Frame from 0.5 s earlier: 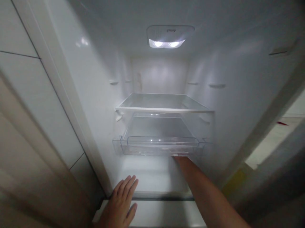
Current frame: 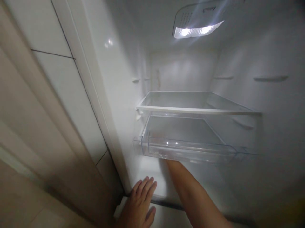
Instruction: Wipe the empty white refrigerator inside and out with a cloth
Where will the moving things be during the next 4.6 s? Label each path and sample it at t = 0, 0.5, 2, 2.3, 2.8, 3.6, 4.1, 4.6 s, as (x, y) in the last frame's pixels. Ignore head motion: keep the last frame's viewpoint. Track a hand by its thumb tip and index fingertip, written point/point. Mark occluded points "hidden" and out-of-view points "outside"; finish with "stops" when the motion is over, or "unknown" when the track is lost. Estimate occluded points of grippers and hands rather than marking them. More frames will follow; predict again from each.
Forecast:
brown patterned cloth: hidden (151, 166) hidden (161, 171) (178, 176) (209, 186) (155, 169) (140, 174)
left hand: (149, 205)/(158, 185) (149, 202)/(156, 185) (146, 202)/(157, 184) (147, 200)/(154, 189) (149, 202)/(154, 191) (149, 202)/(156, 191) (150, 209)/(155, 204) unknown

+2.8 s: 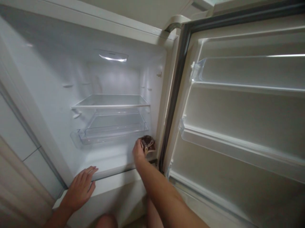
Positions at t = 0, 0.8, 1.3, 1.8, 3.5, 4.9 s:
brown patterned cloth: (119, 154) (138, 152) (99, 156) (82, 163) (103, 151) (120, 175)
left hand: (93, 180)/(97, 170) (93, 179)/(98, 169) (94, 185)/(99, 180) unknown

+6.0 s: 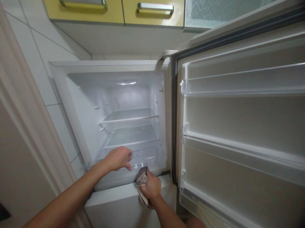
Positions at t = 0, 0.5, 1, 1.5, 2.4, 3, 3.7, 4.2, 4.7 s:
brown patterned cloth: (142, 182) (144, 187) (145, 192) (143, 185) (142, 151) (134, 127) (120, 140) (146, 123) hidden
clear plastic fridge drawer: (128, 158) (126, 200) (127, 174) (131, 159) stops
left hand: (129, 169)/(128, 161) outside/(109, 227) (128, 194)/(125, 184) (131, 164)/(130, 162) (114, 204)/(122, 189) (114, 212)/(126, 186) (113, 212)/(124, 186) (112, 212)/(124, 188) (116, 209)/(125, 188)

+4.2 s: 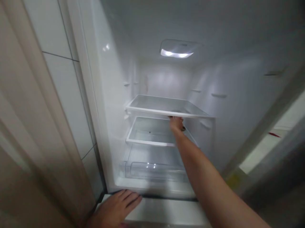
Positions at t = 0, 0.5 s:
left hand: (123, 227)/(142, 199) (128, 223)/(142, 199)

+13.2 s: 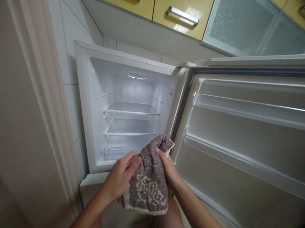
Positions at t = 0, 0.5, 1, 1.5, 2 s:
brown patterned cloth: (148, 177) (150, 174) (141, 176) (141, 185) (149, 196)
left hand: (142, 159)/(139, 166) (140, 160)/(142, 159) (130, 164)/(133, 161) (127, 168)/(117, 160) (133, 172)/(127, 160)
right hand: (156, 148)/(152, 146) (166, 163)/(160, 174) (158, 163)/(161, 147) (149, 171)/(151, 171) (158, 166)/(159, 146)

